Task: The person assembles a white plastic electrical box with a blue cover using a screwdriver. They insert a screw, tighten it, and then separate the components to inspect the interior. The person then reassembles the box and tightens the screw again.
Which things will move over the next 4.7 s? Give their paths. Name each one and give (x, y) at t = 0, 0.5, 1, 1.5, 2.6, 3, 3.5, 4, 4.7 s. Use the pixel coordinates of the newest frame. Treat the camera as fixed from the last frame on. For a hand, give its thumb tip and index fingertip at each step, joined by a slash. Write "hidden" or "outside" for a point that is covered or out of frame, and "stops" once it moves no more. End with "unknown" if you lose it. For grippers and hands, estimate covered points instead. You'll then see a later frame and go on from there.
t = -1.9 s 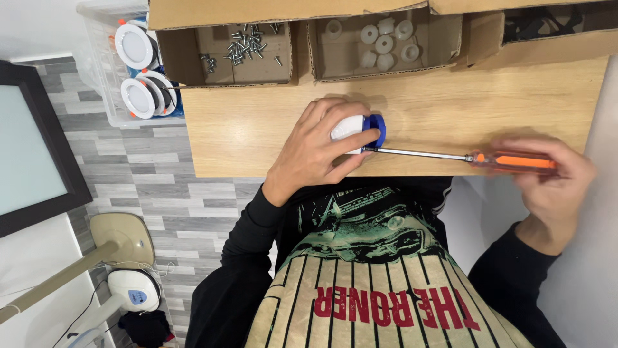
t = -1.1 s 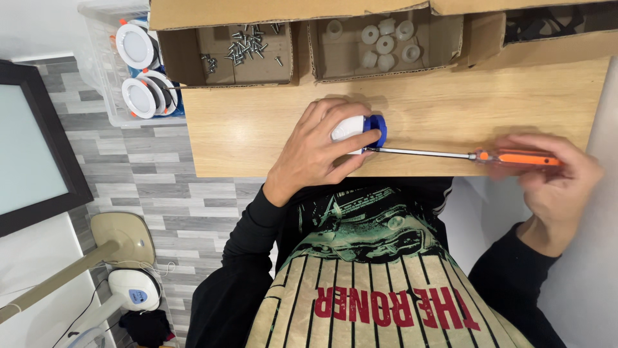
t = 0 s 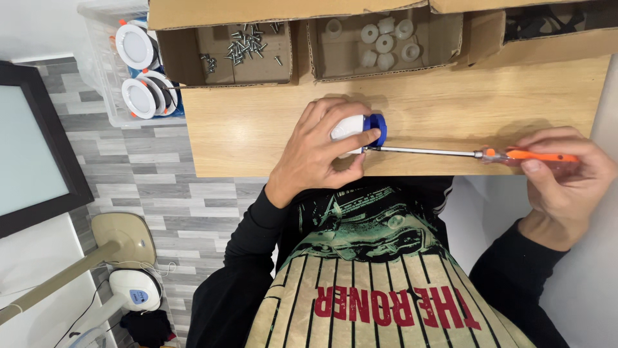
orange-handled screwdriver: (477, 154) (473, 153) (473, 152) (468, 149) (452, 120) (475, 110) (506, 102) (496, 141) (486, 155)
white plastic electrical box: (349, 131) (347, 134) (350, 135) (351, 133) (341, 107) (348, 110) (348, 110) (348, 127) (356, 129)
blue socket cover with flip lid: (375, 130) (374, 131) (376, 132) (377, 132) (361, 103) (374, 108) (374, 108) (373, 126) (377, 127)
small silver screw: (367, 148) (367, 148) (367, 148) (368, 147) (363, 111) (326, 77) (290, 61) hidden hidden
left hand: (365, 155)/(376, 133) (361, 149)/(375, 134) (371, 149)/(377, 138) (369, 150)/(379, 139) (364, 113)/(361, 110) (326, 86)/(319, 81) (287, 60)/(275, 75) (372, 148)/(363, 108) (374, 149)/(368, 135)
right hand: (523, 160)/(536, 149) (532, 134)/(525, 138) (546, 153)/(531, 129) (510, 164)/(525, 159) (491, 129)/(491, 119) (526, 125)/(524, 114) (545, 134)/(552, 114) (576, 148)/(565, 141) (565, 158)/(554, 152)

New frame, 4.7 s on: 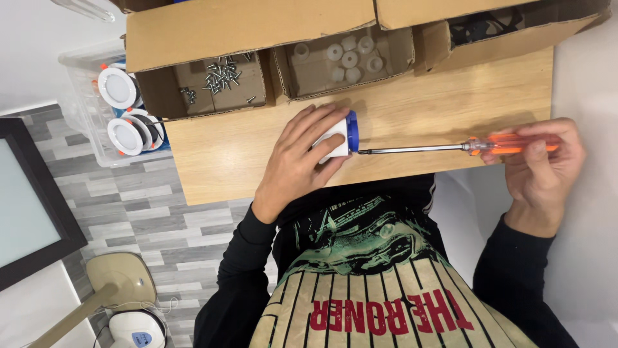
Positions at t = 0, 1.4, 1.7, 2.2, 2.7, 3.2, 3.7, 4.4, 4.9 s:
orange-handled screwdriver: (462, 147) (449, 149) stops
left hand: (351, 153)/(344, 140) (346, 147)/(356, 137) stops
right hand: (534, 140)/(524, 136) (486, 160)/(501, 153) (497, 133)/(480, 136) (482, 163)/(501, 147) (489, 153)/(495, 144) (496, 135)/(487, 132) (483, 167)/(497, 140) (483, 171)/(499, 141) (482, 161)/(492, 146)

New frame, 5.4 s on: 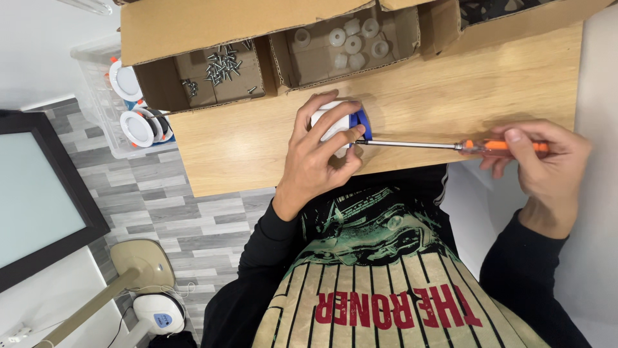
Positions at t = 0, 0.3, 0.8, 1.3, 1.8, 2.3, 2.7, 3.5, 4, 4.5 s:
orange-handled screwdriver: (456, 146) (459, 140) (460, 143) (466, 144) (475, 144) (471, 106) (453, 93) (432, 102) (435, 96) (435, 96)
white plastic electrical box: (333, 125) (333, 125) (334, 125) (333, 125) (333, 125) (338, 127) (346, 127) (362, 126) (355, 130) (355, 130)
blue socket cover with flip lid: (361, 124) (361, 124) (361, 124) (360, 126) (359, 125) (366, 126) (366, 130) (362, 133) (374, 165) (390, 179)
left hand: (352, 141)/(360, 135) (350, 142)/(360, 136) (353, 140)/(359, 136) (357, 142)/(359, 137) (359, 150)/(355, 146) (232, 96)/(219, 123) (383, 156)/(376, 117) (374, 160)/(369, 115) (383, 196)/(382, 153) (396, 212)/(404, 166)
right hand: (508, 128)/(496, 130) (502, 147)/(514, 138) (504, 143)/(507, 133) (512, 154)/(524, 149) (522, 153)/(535, 147) (512, 115)/(527, 115) (487, 100)/(501, 88) (454, 112)/(464, 102) (437, 138)/(442, 128) (400, 154)/(398, 150)

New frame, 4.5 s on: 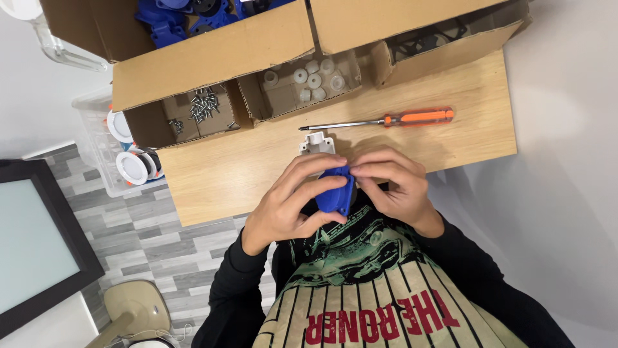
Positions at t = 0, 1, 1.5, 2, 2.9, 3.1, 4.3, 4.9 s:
orange-handled screwdriver: (380, 121) (380, 121) (376, 129) (441, 105) (352, 64) (348, 64) (338, 50) (330, 72)
blue socket cover with flip lid: (335, 191) outside outside outside outside outside outside outside
left hand: (348, 221)/(349, 180) outside/(75, 335) (52, 282)/(2, 295) outside unknown
right hand: (351, 172)/(348, 168) (444, 85)/(445, 82) (356, 137)/(359, 127) (427, 105)/(418, 97) (310, 47)/(288, 74) (311, 41)/(285, 77) (328, 8)/(243, 67) (291, 65)/(247, 77)

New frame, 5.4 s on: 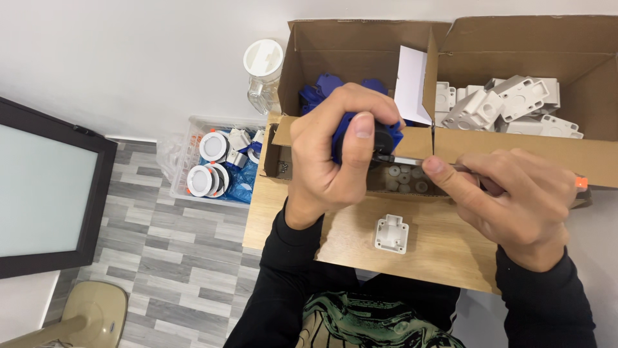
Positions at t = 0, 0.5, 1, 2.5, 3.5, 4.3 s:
orange-handled screwdriver: (478, 174) (460, 176) (463, 179) (472, 169) (474, 169) (456, 162)
blue socket cover with flip lid: (367, 138) (363, 135) (360, 145) (369, 134) (369, 143) (376, 128)
left hand: (364, 115)/(392, 119) (351, 113)/(377, 115) (360, 158)/(387, 136) (353, 104)/(383, 118) (340, 119)/(380, 125) (369, 124)/(385, 106)
right hand: (484, 150)/(428, 164) (436, 163)/(412, 158) (445, 161)/(415, 169) (461, 154)/(413, 157) (464, 143)/(427, 150) (429, 150)/(413, 139)

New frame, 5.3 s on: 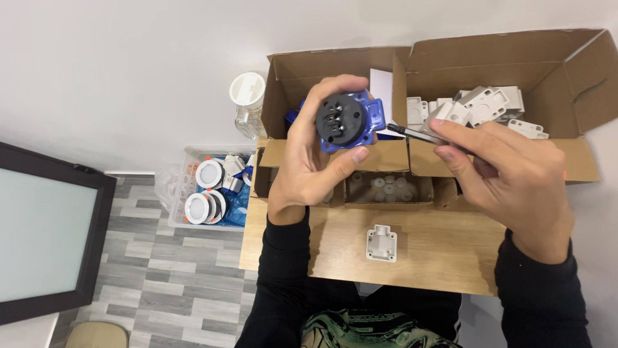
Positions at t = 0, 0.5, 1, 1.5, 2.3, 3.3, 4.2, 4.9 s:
orange-handled screwdriver: (473, 152) (474, 160) (452, 182) (453, 189) (534, 151) (507, 190) (461, 194) (456, 198)
blue socket cover with flip lid: (348, 121) (367, 139) (400, 149) (403, 164) (418, 169) (409, 168) (404, 173) (402, 175)
left hand: (366, 147)/(362, 86) (358, 120)/(393, 112) (387, 125)/(426, 118) (393, 132)/(435, 131) (401, 138)/(446, 161) (398, 136)/(442, 151) (388, 139)/(435, 141) (387, 144)/(434, 143)
right hand: (442, 143)/(435, 125) (438, 159)/(446, 126) (388, 183)/(427, 134) (399, 187)/(423, 148) (505, 151)/(486, 176) (471, 189)/(453, 147) (390, 206)/(437, 150) (387, 208)/(433, 156)

